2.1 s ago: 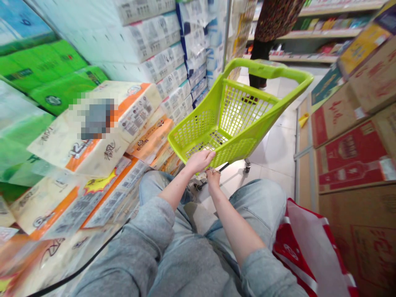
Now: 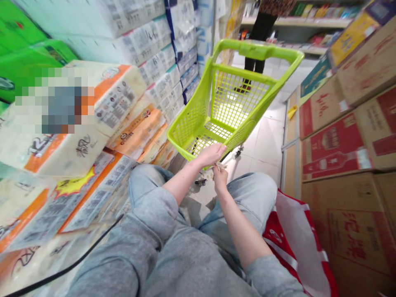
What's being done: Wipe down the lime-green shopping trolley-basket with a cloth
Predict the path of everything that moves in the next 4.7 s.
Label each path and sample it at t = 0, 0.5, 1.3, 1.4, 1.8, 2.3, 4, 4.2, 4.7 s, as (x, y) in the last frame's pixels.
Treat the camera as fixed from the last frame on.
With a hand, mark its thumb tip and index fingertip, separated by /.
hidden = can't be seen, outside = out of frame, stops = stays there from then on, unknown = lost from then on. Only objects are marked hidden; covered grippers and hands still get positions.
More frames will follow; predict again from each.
crumpled beige cloth: (217, 168) (218, 165) (230, 161) (231, 161) (230, 159) (227, 175) (223, 165) (228, 154) (231, 141)
left hand: (226, 146)/(224, 152) (224, 151)/(212, 156) (228, 145)/(223, 154) (225, 148)/(222, 153) (224, 151)/(216, 156) (227, 153)/(218, 159) (229, 146)/(224, 150) (223, 137)/(225, 141) (206, 149)/(203, 151)
right hand: (215, 167)/(212, 168) (215, 162)/(213, 163) (229, 159)/(226, 156) (228, 160)/(226, 157) (226, 161)/(223, 158) (230, 172)/(229, 170) (233, 162)/(234, 154) (232, 152)/(231, 145) (231, 135)/(227, 132)

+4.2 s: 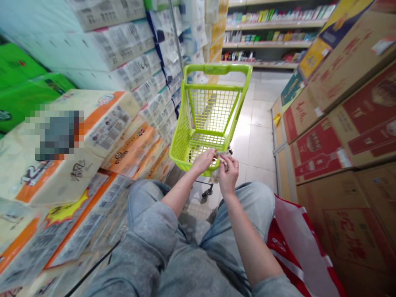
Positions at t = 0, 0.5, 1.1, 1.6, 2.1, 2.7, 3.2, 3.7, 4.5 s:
lime-green shopping trolley: (209, 125) (207, 127) (208, 128) (207, 126) (207, 127) (205, 126) (204, 126) (208, 122) (218, 117)
crumpled beige cloth: (220, 165) (222, 152) (219, 166) (236, 156) (225, 165) (221, 167) (218, 166) (235, 154) (228, 165)
left hand: (213, 149)/(217, 153) (199, 162)/(197, 164) (206, 161)/(202, 165) (215, 161)/(210, 167) (209, 160)/(203, 166) (204, 160)/(198, 166) (203, 158)/(198, 164) (214, 159)/(207, 163) (227, 159)/(219, 161)
right hand: (224, 162)/(222, 157) (221, 147)/(217, 144) (221, 158)/(219, 158) (237, 147)/(242, 144) (229, 157)/(231, 158) (223, 158)/(223, 158) (220, 162)/(221, 159) (240, 152)/(241, 152) (230, 165)/(231, 162)

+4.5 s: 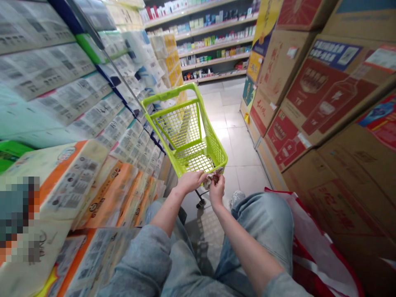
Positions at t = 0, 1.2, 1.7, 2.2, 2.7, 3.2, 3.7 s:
crumpled beige cloth: (211, 179) (224, 178) (218, 179) (220, 183) (221, 181) (215, 190) (215, 183)
right hand: (213, 179)/(214, 176) (227, 178)/(227, 174) (218, 175)/(219, 171) (223, 180)/(221, 177) (221, 177)/(219, 178) (218, 188)/(217, 188) (218, 181)/(217, 181)

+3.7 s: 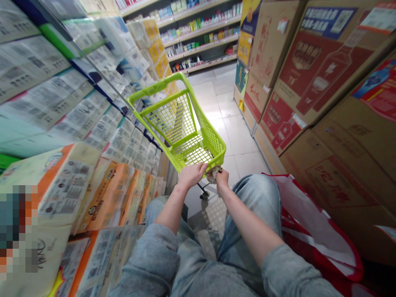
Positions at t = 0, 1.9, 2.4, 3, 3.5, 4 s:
crumpled beige cloth: (213, 174) hidden hidden (213, 177) (211, 178) (204, 190)

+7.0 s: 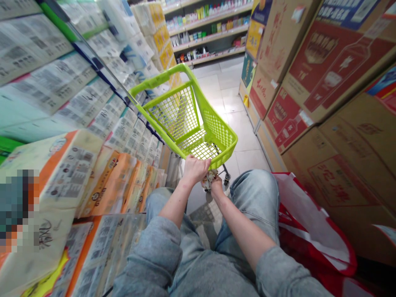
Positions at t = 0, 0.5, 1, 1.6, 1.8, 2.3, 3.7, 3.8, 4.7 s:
lime-green shopping trolley: (188, 125) (189, 125) (189, 125) (188, 125) (187, 125) (186, 129) (181, 131) stops
crumpled beige cloth: (210, 178) (211, 181) (211, 179) (212, 177) (212, 172) (200, 159) (192, 170) (194, 172) (187, 173)
left hand: (210, 160)/(204, 168) (210, 160)/(204, 168) (210, 161)/(204, 168) (208, 160)/(206, 166) (201, 157)/(207, 158) (194, 163)/(193, 156) (194, 176)/(193, 177) (196, 177)/(195, 176) (189, 172)/(188, 176)

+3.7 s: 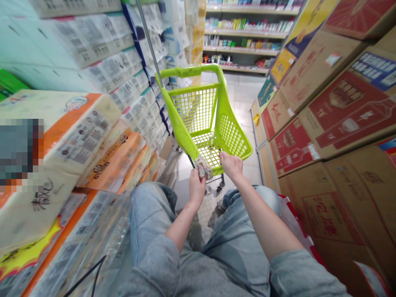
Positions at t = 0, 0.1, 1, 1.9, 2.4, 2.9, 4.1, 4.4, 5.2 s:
lime-green shopping trolley: (204, 127) (204, 127) (202, 128) (203, 127) (203, 127) (206, 123) (208, 119) (208, 121) (209, 126)
crumpled beige cloth: (204, 168) (204, 171) (199, 170) (200, 163) (204, 176) (205, 177) (209, 157) (207, 155) (199, 141)
left hand: (204, 175)/(203, 175) (205, 177)/(204, 175) (201, 170)/(199, 173) (200, 167)/(201, 168) (203, 175)/(203, 174) (207, 174)/(207, 175) (211, 162)/(212, 165) (208, 158)/(208, 161) (200, 144)/(198, 141)
right hand: (221, 155)/(223, 158) (221, 155)/(223, 158) (220, 155)/(223, 159) (222, 153)/(223, 157) (220, 154)/(222, 159) (222, 153)/(224, 158) (209, 150)/(210, 153) (210, 153)/(209, 151) (222, 160)/(220, 159)

